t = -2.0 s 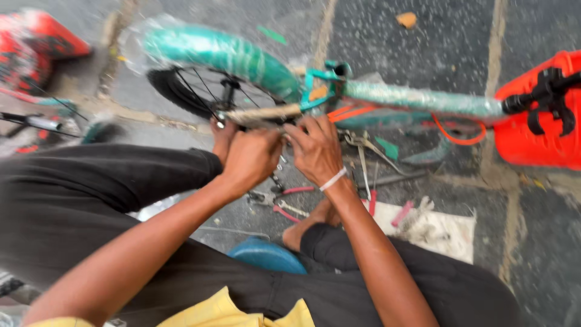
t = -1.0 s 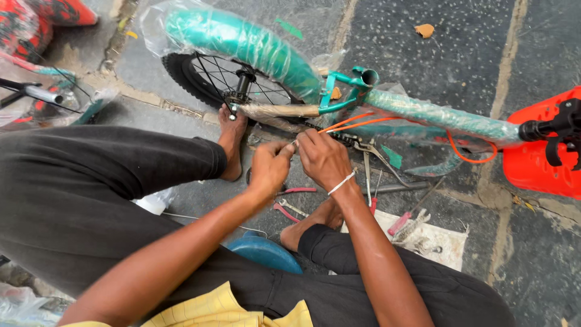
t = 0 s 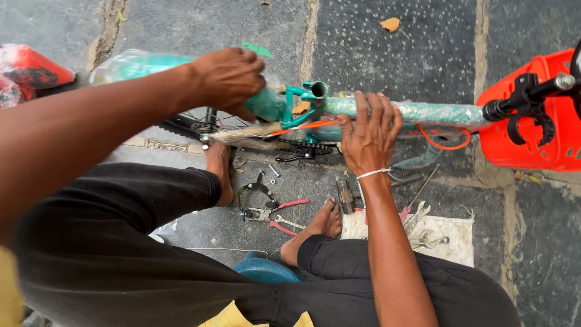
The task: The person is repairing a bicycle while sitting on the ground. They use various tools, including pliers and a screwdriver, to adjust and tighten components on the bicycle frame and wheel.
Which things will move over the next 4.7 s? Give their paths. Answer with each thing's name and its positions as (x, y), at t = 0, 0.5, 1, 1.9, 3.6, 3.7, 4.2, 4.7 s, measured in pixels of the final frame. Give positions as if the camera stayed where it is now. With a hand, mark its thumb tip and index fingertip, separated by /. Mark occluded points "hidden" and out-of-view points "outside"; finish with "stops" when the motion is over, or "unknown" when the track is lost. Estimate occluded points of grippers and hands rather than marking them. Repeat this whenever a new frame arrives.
teal plastic-wrapped mudguard: (195, 74) (191, 77) (192, 77) (197, 85) (209, 89) (199, 87) (185, 82) (185, 79)
pink-handled pliers: (274, 215) (274, 215) (274, 215) (274, 215) (287, 215) (283, 218) (270, 205) (244, 151)
left hand: (251, 124)/(250, 80) (222, 115)/(222, 69) (213, 110)/(211, 67) (212, 122)/(221, 74) (220, 116)/(214, 75) (217, 119)/(210, 74) (214, 120)/(202, 68) (214, 120)/(201, 67)
right hand: (340, 115)/(359, 93) (335, 114)/(353, 92) (324, 114)/(345, 93) (258, 135)/(268, 92) (285, 237)/(286, 225) (285, 240)/(288, 227) (270, 243)/(261, 216) (233, 185)/(230, 163)

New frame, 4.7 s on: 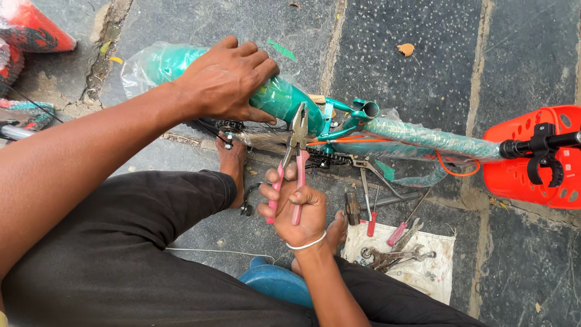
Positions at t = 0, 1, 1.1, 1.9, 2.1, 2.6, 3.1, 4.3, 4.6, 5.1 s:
teal plastic-wrapped mudguard: (245, 80) (235, 75) (233, 74) (240, 98) (242, 97) (254, 97) (245, 99) (228, 92) (233, 86) (239, 91)
pink-handled pliers: (293, 162) (315, 145) (298, 138) (298, 212) stops
left hand: (269, 126)/(264, 70) (267, 124)/(262, 67) (267, 123)/(263, 66) (267, 139)/(269, 89) (278, 151)/(278, 98) (287, 128)/(274, 100) (302, 138)/(304, 121) (307, 98)/(305, 91) (152, 43)/(128, 33) (186, 56)/(191, 53)
right hand: (295, 199)/(291, 175) (290, 172)/(298, 155) (291, 171)/(299, 153) (287, 147)/(310, 109) (286, 149)/(308, 111) (287, 149)/(311, 111) (286, 145)/(304, 112) (329, 136)/(324, 116) (328, 128)/(327, 112) (319, 125)/(322, 117)

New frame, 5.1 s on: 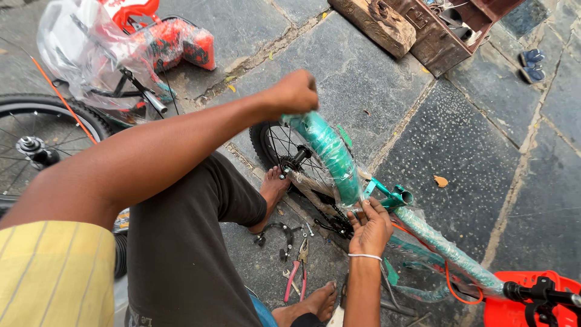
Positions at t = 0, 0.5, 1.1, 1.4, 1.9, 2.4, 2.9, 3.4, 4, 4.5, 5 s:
teal plastic-wrapped mudguard: (325, 145) (323, 133) (319, 142) (323, 140) (322, 140) (322, 136) (323, 143) (326, 141) (338, 133) (349, 144) (349, 143)
left hand: (310, 106)/(313, 105) (302, 75)/(285, 74) (285, 88)/(276, 98) (272, 90)/(263, 94) (265, 81)/(253, 84) (265, 80)/(254, 87) (261, 57)/(255, 60) (343, 104)/(337, 87) (337, 148)/(358, 142) (341, 166)/(369, 146) (338, 163)/(365, 146)
right hand: (367, 203)/(371, 199) (370, 203)/(375, 199) (366, 206)/(369, 204) (371, 203)/(380, 201) (372, 202)/(374, 201) (364, 197)/(373, 185) (360, 189)/(367, 181) (359, 188)/(365, 181) (397, 210)/(403, 202) (363, 199)/(363, 201) (397, 215)/(399, 212)

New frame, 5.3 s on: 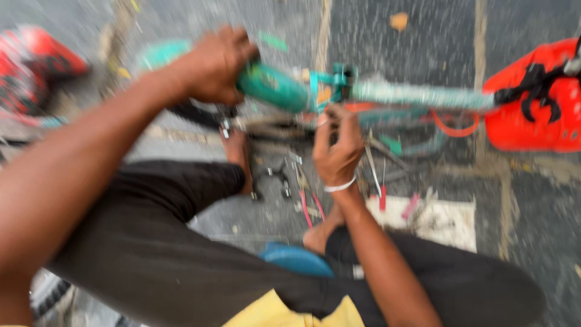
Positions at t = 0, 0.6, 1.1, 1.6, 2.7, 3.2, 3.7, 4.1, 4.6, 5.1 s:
teal plastic-wrapped mudguard: (231, 71) (246, 70) (240, 61) (235, 72) (233, 78) stops
long pink-handled screwdriver: (417, 193) (417, 193) (420, 189) (407, 212) (255, 181) (272, 174) (253, 171) stops
left hand: (240, 99)/(254, 59) (232, 93)/(233, 70) (229, 87)/(239, 50) (246, 99)/(263, 53) (257, 115)/(267, 85) (258, 112)/(264, 85) stops
right hand: (324, 119)/(330, 110) (366, 181)/(377, 178) (399, 203)/(413, 204) (400, 214)/(393, 211) (258, 216)/(250, 213) (271, 206)/(261, 206) (259, 204)/(245, 205) (256, 209)/(244, 212) (255, 204)/(246, 211) (258, 204)/(251, 214)

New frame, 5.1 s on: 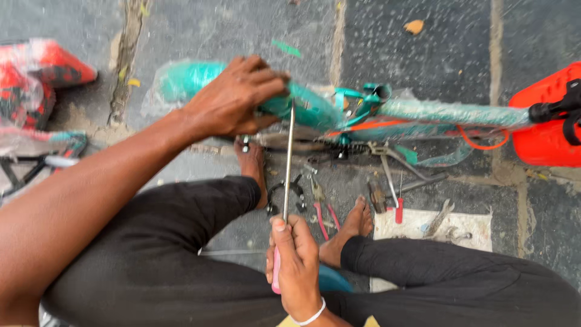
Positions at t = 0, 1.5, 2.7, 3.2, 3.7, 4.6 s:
teal plastic-wrapped mudguard: (254, 91) (244, 84) (236, 86) (236, 81) (233, 82) (239, 88)
long pink-handled screwdriver: (286, 200) (273, 188) (285, 187) (289, 186) (284, 185) (353, 202)
left hand: (275, 123)/(282, 95) (268, 120)/(290, 85) (266, 120)/(285, 82) (265, 119)/(282, 87) (269, 118)/(288, 84) (271, 117)/(294, 78)
right hand: (278, 224)/(271, 233) (281, 192)/(271, 220) (284, 198)/(277, 227) (291, 197)/(283, 222) (291, 188)/(282, 214) (355, 184)/(353, 188)

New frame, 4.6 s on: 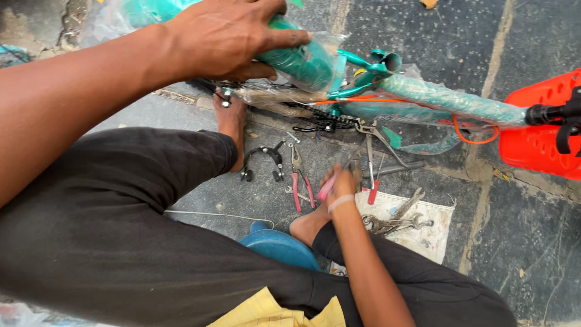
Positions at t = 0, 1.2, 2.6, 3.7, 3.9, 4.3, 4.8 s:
teal plastic-wrapped mudguard: (241, 32) (219, 26) (240, 35) (242, 39) (243, 42) stops
pink-handled pliers: (300, 177) (292, 135) (294, 126) (282, 110) (280, 109) (275, 113) (276, 117)
left hand: (274, 77)/(312, 33) (262, 80)/(295, 32) (266, 82)/(297, 49) (253, 78)/(281, 32) (253, 82)/(280, 36) (251, 83)/(279, 38) (247, 85)/(274, 39)
right hand: (338, 162)/(336, 165) (299, 158)/(278, 154) (316, 143)/(304, 169) (308, 122)/(271, 121) (300, 121)/(289, 143) (302, 130)/(269, 137) (298, 136)/(271, 135)

